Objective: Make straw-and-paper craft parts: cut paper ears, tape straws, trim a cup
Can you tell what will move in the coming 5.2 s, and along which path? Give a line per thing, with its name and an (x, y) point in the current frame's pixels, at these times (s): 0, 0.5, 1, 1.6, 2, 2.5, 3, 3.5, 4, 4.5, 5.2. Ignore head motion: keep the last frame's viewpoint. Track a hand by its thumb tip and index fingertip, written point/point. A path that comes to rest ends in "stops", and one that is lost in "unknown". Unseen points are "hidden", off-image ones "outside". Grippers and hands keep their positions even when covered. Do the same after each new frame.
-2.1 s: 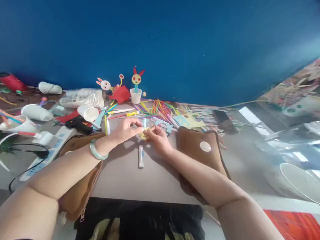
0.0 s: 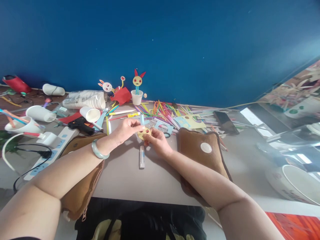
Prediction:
yellow paper face: (144, 133) (144, 134) (144, 134) (144, 134) (144, 133) (138, 123) (138, 125) (140, 127) (141, 127) (143, 135) (142, 138)
light blue paper ear: (142, 119) (142, 120) (142, 120) (141, 120) (141, 120) (132, 111) (133, 112) (136, 114) (136, 116) (139, 123) (140, 126)
light blue paper ear: hidden hidden hidden hidden hidden (151, 134) (151, 134) (152, 135) (157, 118) (155, 120) (152, 124)
left hand: (145, 126)/(141, 131) (146, 126)/(143, 130) (146, 127)/(145, 129) (145, 127)/(142, 131) (146, 127)/(143, 131) (140, 117)/(135, 122) (140, 118)/(137, 122) (142, 122)/(138, 124) (143, 123)/(140, 123) (144, 132)/(141, 129) (145, 136)/(143, 130)
right hand: (143, 134)/(148, 136) (143, 134)/(148, 137) (143, 134)/(148, 137) (143, 133)/(148, 137) (143, 133)/(148, 137) (154, 122)/(155, 129) (155, 130)/(155, 131) (154, 133)/(155, 135) (155, 120)/(158, 125) (153, 122)/(156, 127) (150, 125)/(154, 129)

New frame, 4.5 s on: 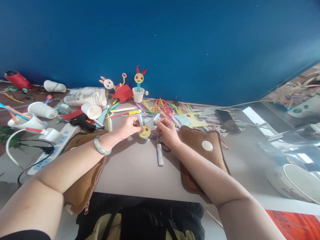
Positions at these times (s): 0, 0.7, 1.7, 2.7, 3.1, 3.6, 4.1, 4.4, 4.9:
yellow paper face: (145, 132) (143, 136) (143, 146) hidden hidden hidden hidden hidden hidden
light blue paper ear: (141, 120) (141, 123) (143, 136) hidden hidden hidden hidden hidden hidden
light blue paper ear: (157, 117) (154, 121) (147, 125) (141, 115) (141, 116) (141, 118) (143, 120) stops
white glue stick: (160, 155) (160, 155) (160, 155) (148, 138) (148, 134) (149, 136) stops
left hand: (145, 129)/(143, 126) (146, 134)/(144, 127) (146, 128)/(145, 130) (142, 120)/(141, 123) (142, 119)/(141, 122) (143, 121)/(142, 124) (145, 123)/(143, 126) (144, 123)/(143, 126) (146, 124)/(145, 128)
right hand: (154, 119)/(157, 124) (152, 122)/(155, 126) (147, 125)/(150, 131) (151, 141)/(150, 135) (150, 134)/(149, 129) (148, 136)/(148, 132) (149, 135)/(149, 133) stops

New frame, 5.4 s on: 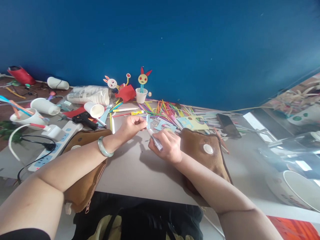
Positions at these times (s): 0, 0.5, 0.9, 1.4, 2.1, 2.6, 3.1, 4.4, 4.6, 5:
light blue paper ear: (148, 121) (149, 122) (150, 123) (149, 121) (147, 119) (147, 120) (148, 119) (144, 116) stops
white glue stick: (155, 140) (155, 139) (155, 140) (156, 139) (156, 139) (157, 138) (156, 136) (148, 145) stops
left hand: (147, 124)/(146, 128) (148, 125)/(147, 129) (148, 126)/(146, 129) (148, 125)/(146, 129) (147, 122)/(145, 127) (148, 122)/(146, 127) (148, 122)/(147, 126) (145, 118)/(145, 122) stops
right hand: (152, 137)/(153, 138) (152, 136)/(154, 138) (151, 137)/(153, 137) (152, 137)/(153, 137) (153, 136)/(154, 137) (153, 136)/(154, 136) (153, 136)/(153, 133) (182, 118)/(185, 120) (184, 113)/(186, 117) (162, 117)/(165, 120)

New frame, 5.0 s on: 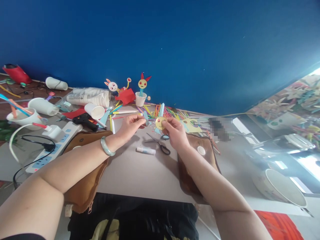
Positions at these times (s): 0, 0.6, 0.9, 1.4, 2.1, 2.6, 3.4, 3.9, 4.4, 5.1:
yellow paper face: (161, 123) (150, 133) (150, 132) (151, 131) (152, 133) (152, 134) (151, 135) (151, 135) (151, 135) (152, 139)
light blue paper ear: (162, 111) (151, 119) (149, 119) (150, 118) (151, 121) (151, 122) (151, 122) (150, 121) (151, 122) (150, 125)
light blue paper ear: (146, 117) (152, 126) (152, 125) (163, 122) (161, 123) (159, 124) stops
left hand: (147, 120)/(147, 123) (152, 129)/(151, 131) (150, 128)/(149, 132) (153, 129)/(151, 131) (156, 130)/(150, 131) (156, 130)/(149, 133) (158, 129)/(149, 133) (158, 130)/(149, 133) (157, 130)/(147, 134) (159, 135)/(149, 137)
right hand: (162, 120)/(164, 123) (154, 129)/(156, 130) (153, 130)/(156, 131) (160, 124)/(162, 128) (160, 124)/(162, 131) (158, 126)/(159, 132) (158, 127)/(159, 132) (157, 127)/(158, 132) (155, 128)/(158, 132) (154, 131)/(162, 127)

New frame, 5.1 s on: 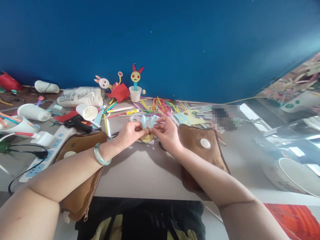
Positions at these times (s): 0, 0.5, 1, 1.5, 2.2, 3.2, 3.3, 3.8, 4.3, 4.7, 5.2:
yellow paper face: (147, 137) (147, 135) (146, 135) (143, 134) (142, 133) (140, 128) (141, 128) (140, 127) (139, 127) (140, 127) (142, 130)
light blue paper ear: (144, 122) (143, 121) (141, 120) (139, 119) (138, 119) (133, 116) (134, 116) (134, 115) (133, 114) (133, 115) (136, 118)
light blue paper ear: (153, 122) (152, 121) (150, 120) (147, 118) (146, 118) (142, 114) (141, 114) (143, 114) (142, 112) (142, 113) (144, 117)
black-handled scissors: (160, 141) (160, 141) (160, 141) (160, 141) (160, 141) (160, 141) (158, 138) (155, 137) (156, 131) (156, 124) (154, 128)
left hand: (154, 132)/(144, 134) (153, 130)/(142, 134) (149, 128)/(145, 131) (147, 124)/(143, 130) (148, 126)/(145, 129) (145, 121)/(143, 123) (145, 121)/(144, 123) (145, 120)/(144, 123) (144, 119)/(142, 122) (144, 119)/(142, 121) (147, 125)/(146, 124)
right hand: (148, 128)/(157, 122) (149, 124)/(154, 127) (148, 127)/(151, 130) (147, 128)/(150, 132) (145, 129)/(149, 133) (165, 142)/(161, 134) (166, 141)/(161, 132) (167, 139)/(165, 137) (165, 130)/(166, 129) (159, 126)/(159, 127) (155, 126)/(159, 129)

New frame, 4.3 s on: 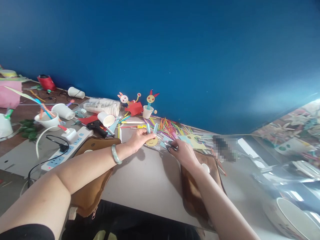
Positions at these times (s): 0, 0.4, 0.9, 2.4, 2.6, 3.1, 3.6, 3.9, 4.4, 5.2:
yellow paper face: (151, 141) (152, 141) (153, 144) (155, 147) stops
light blue paper ear: (149, 129) (148, 129) (150, 132) stops
light blue paper ear: (156, 129) (155, 129) (157, 133) stops
black-handled scissors: (170, 146) (168, 143) (167, 146) (163, 147) stops
left hand: (158, 134)/(154, 137) (157, 135)/(154, 136) (159, 140)/(157, 139) (159, 141)/(159, 142) (160, 142)/(159, 142) (159, 142)/(158, 143) (159, 142)/(159, 142) (159, 142)/(158, 142) (160, 142)/(159, 142) (158, 139)/(157, 140)
right hand: (171, 148)/(172, 147) (166, 143)/(166, 144) (164, 143)/(166, 146) (157, 149)/(163, 153) (158, 149)/(163, 153) stops

